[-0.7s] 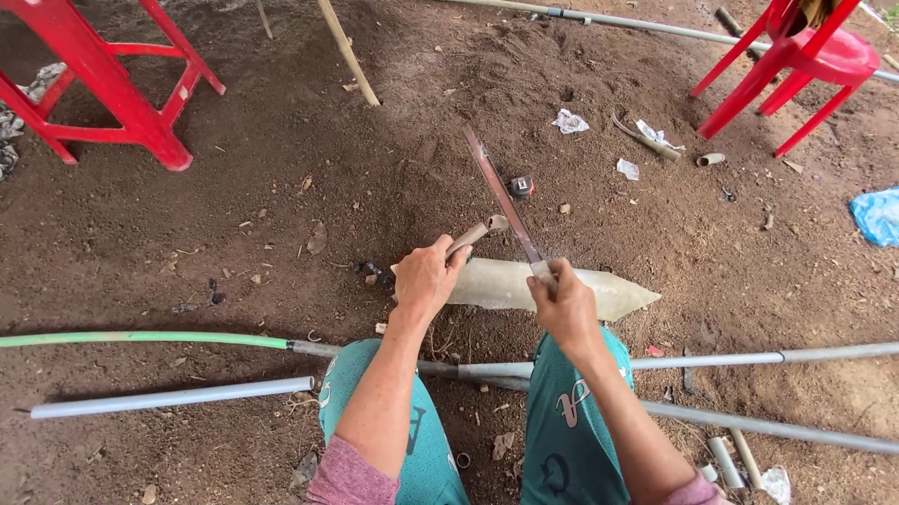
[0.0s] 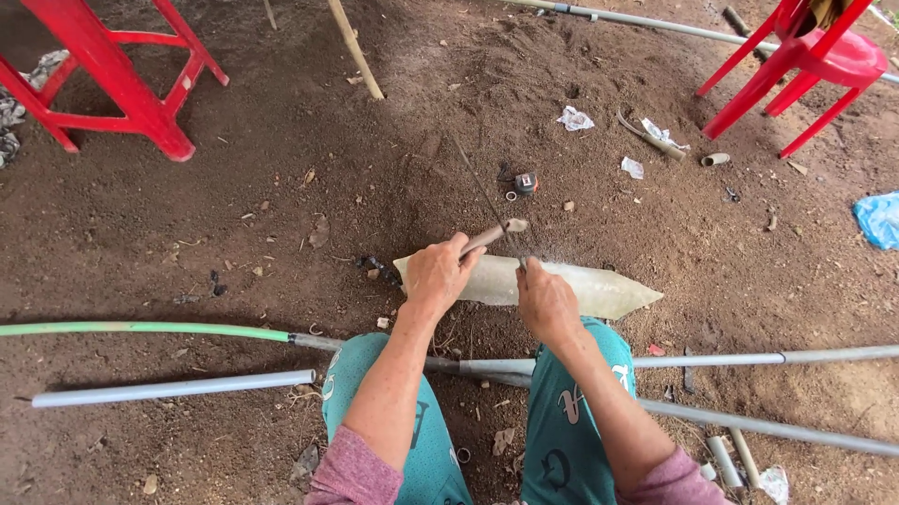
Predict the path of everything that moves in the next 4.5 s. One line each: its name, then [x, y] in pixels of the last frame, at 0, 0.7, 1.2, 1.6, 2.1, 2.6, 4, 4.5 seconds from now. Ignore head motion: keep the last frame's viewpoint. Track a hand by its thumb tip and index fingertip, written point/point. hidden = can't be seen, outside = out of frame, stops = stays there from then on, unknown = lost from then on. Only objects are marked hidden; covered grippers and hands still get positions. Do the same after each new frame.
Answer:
short gray-beige PVC pipe: [483, 238] [491, 246] [481, 237] [471, 233] [490, 254] [476, 243] [478, 252] [480, 258]
right hand: [521, 269]/[523, 281] [520, 263]/[521, 277] [515, 265]/[514, 281] [514, 276]/[515, 291] [519, 264]/[519, 282] [515, 281]/[514, 298] [520, 282]/[518, 291] [510, 284]/[509, 295]

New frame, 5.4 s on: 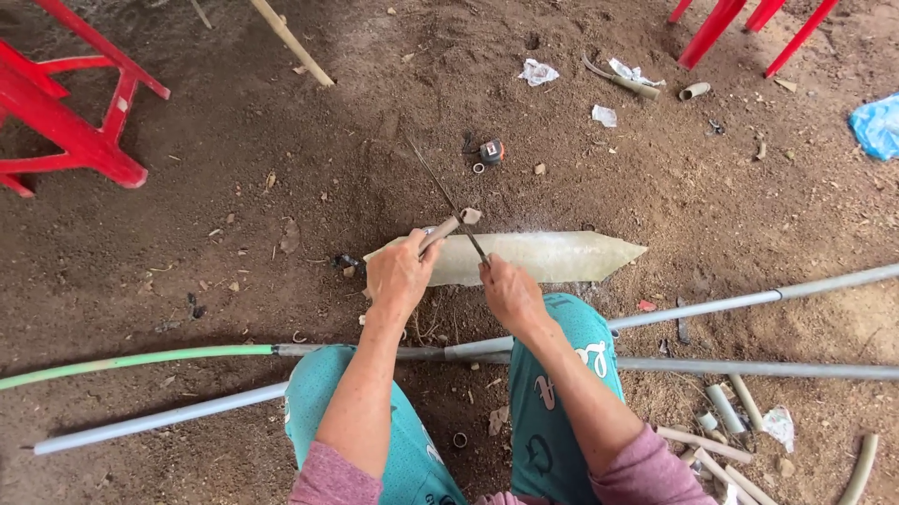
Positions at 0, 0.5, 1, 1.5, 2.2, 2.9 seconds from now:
long hacksaw blade: [451, 203] [457, 192] [449, 201] [450, 193] [458, 205] [479, 161]
left hand: [431, 240]/[425, 251] [442, 247]/[437, 256] [434, 244]/[424, 254] [436, 245]/[430, 253] [428, 242]/[414, 253] [443, 260]/[432, 266]
right hand: [488, 263]/[487, 279] [487, 249]/[482, 265] [485, 266]/[477, 277] [481, 260]/[471, 272] [480, 260]/[471, 273] [488, 249]/[486, 228]

